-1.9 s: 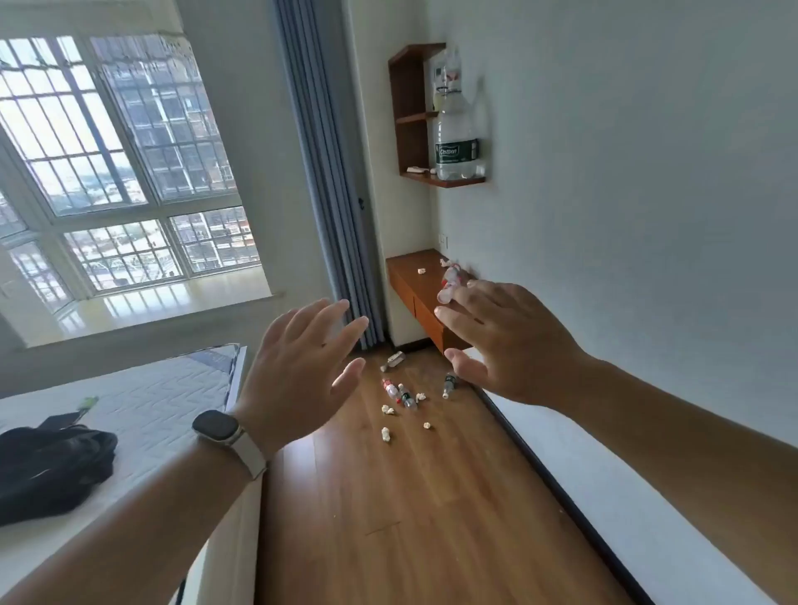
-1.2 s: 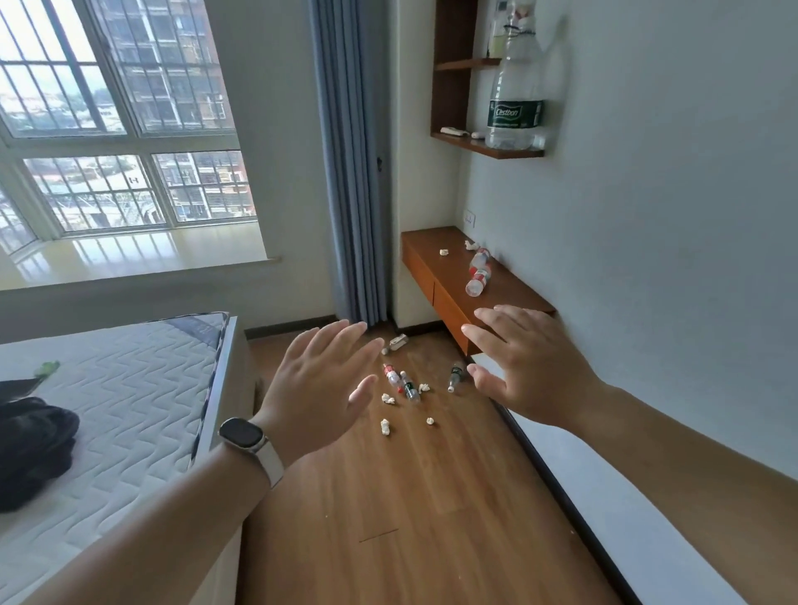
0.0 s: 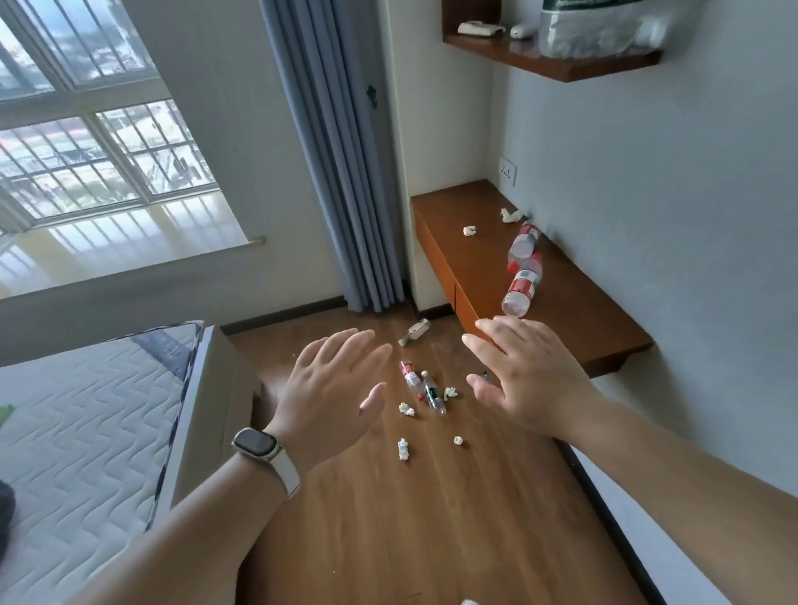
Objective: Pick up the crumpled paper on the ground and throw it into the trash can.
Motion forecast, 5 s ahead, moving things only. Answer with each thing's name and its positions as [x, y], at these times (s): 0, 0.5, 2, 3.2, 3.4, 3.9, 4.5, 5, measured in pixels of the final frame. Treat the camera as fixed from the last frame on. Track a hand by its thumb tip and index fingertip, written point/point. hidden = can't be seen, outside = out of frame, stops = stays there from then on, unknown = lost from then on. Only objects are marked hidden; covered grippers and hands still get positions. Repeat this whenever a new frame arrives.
oblong crumpled white paper: [403, 449] [403, 449] [403, 449] [399, 433] [391, 417] [384, 353] [405, 291] [417, 257]
small white paper ball: [458, 440] [458, 440] [458, 440] [443, 435] [432, 419] [434, 357] [462, 297] [469, 286]
left hand: [379, 387]/[381, 351] [381, 356]/[384, 329] [399, 440]/[401, 430] [401, 439]/[400, 430] [393, 422]/[391, 413] [388, 357]/[387, 349] [410, 296]/[410, 285] [422, 264]/[427, 254]
right hand: [476, 374]/[474, 341] [463, 351]/[461, 334] [439, 432]/[442, 425] [441, 436]/[442, 433] [429, 420]/[430, 418] [431, 359]/[431, 355] [454, 300]/[458, 294] [462, 290]/[469, 283]

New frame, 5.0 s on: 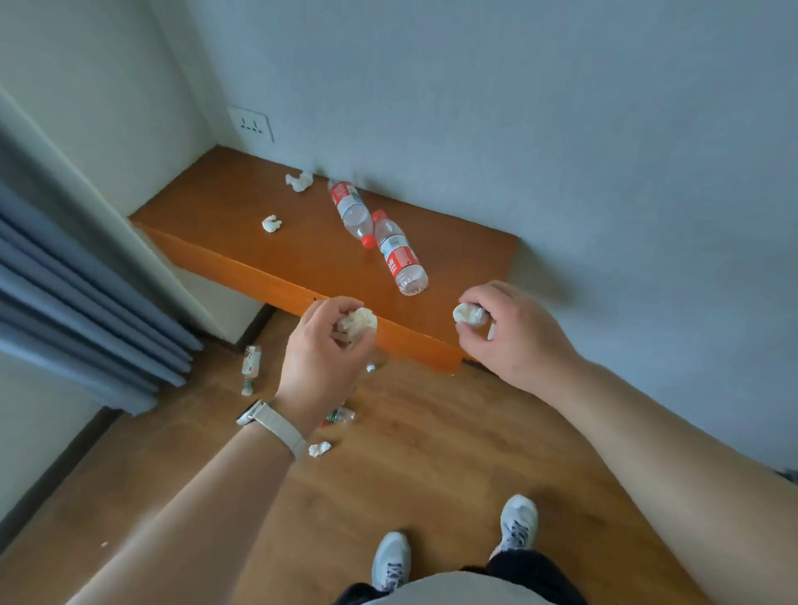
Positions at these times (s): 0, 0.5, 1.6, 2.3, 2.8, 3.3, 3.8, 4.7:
oblong crumpled white paper: [357, 323] [583, 370] hidden hidden hidden hidden hidden hidden
small white paper ball: [470, 314] [718, 429] hidden hidden hidden hidden hidden hidden
left hand: [371, 327]/[365, 309] [602, 387]/[610, 362] unknown
right hand: [463, 326]/[463, 310] [718, 441]/[725, 427] unknown

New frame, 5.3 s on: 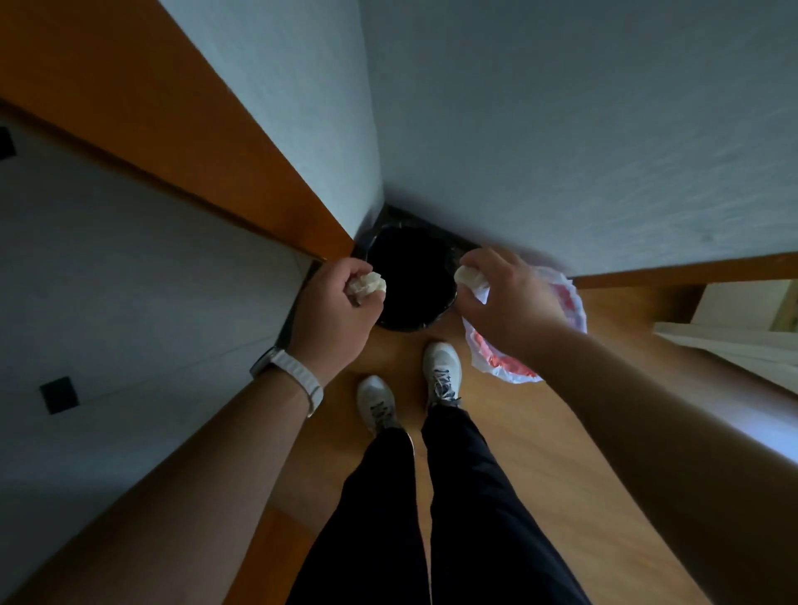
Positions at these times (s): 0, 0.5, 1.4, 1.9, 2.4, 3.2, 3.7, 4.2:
oblong crumpled white paper: [367, 287] [383, 304] [394, 281] [394, 281] [394, 281] hidden hidden hidden
small white paper ball: [471, 279] [440, 302] [409, 301] [409, 301] [409, 301] hidden hidden hidden
left hand: [380, 291]/[373, 270] [393, 305]/[390, 292] [394, 282]/[390, 259] [380, 264]/[385, 217] [729, 430]/[790, 193] unknown
right hand: [462, 283]/[463, 259] [438, 307]/[433, 295] [440, 276]/[448, 259] [475, 272]/[491, 234] unknown

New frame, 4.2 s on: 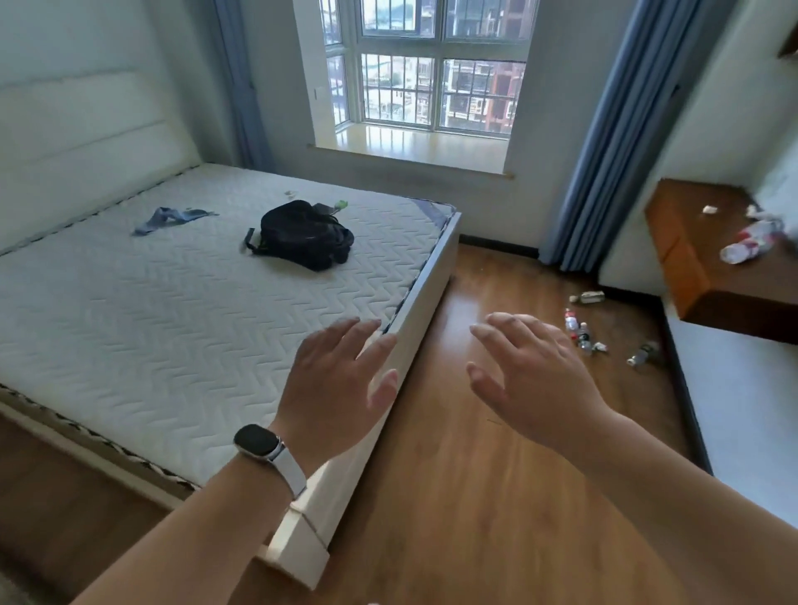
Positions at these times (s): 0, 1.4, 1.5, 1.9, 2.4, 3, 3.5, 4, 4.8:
left hand: [387, 373]/[384, 339] [538, 233]/[540, 223] [546, 228]/[548, 220] [562, 219]/[567, 211] [569, 190]/[576, 183] [598, 183]/[602, 182] [630, 195]/[635, 191] [601, 250]/[605, 246] [567, 342]/[565, 338]
right hand: [472, 367]/[478, 333] [591, 250]/[597, 249] [598, 246]/[606, 247] [607, 234]/[615, 237] [605, 197]/[615, 201] [627, 191]/[634, 195] [654, 198]/[657, 203] [622, 251]/[625, 256] [599, 345]/[605, 343]

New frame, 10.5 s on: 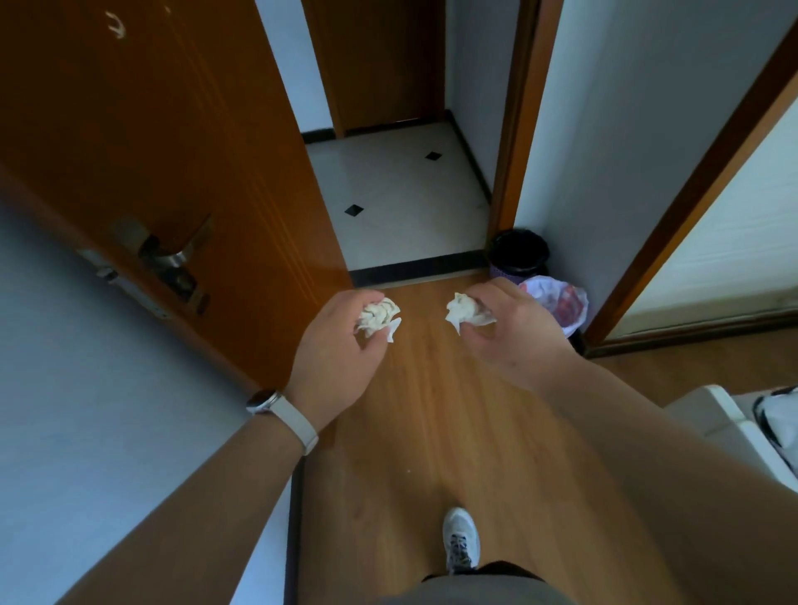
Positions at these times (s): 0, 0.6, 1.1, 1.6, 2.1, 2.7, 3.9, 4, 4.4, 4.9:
crumpled off-white paper wad: [379, 317] [401, 225] [399, 151] [438, 140] [499, 115] [518, 144] [514, 230] [514, 230] hidden hidden
crumpled white tissue wad: [468, 312] [472, 233] [443, 165] [485, 149] [544, 132] [555, 149] [522, 219] stops
left hand: [389, 330]/[382, 296] [405, 230]/[406, 207] [396, 153]/[400, 136] [437, 140]/[443, 127] [499, 114]/[505, 103] [521, 140]/[525, 136] [503, 245]/[505, 242] [504, 239]/[507, 237] [523, 198]/[527, 197] [554, 126]/[562, 125]
right hand: [464, 326]/[466, 299] [469, 242]/[472, 225] [443, 179]/[450, 166] [482, 165]/[491, 155] [541, 142]/[546, 136] [551, 160]/[557, 158] [524, 257]/[531, 257] [525, 251]/[532, 251] [538, 203]/[547, 206] [565, 135]/[578, 139]

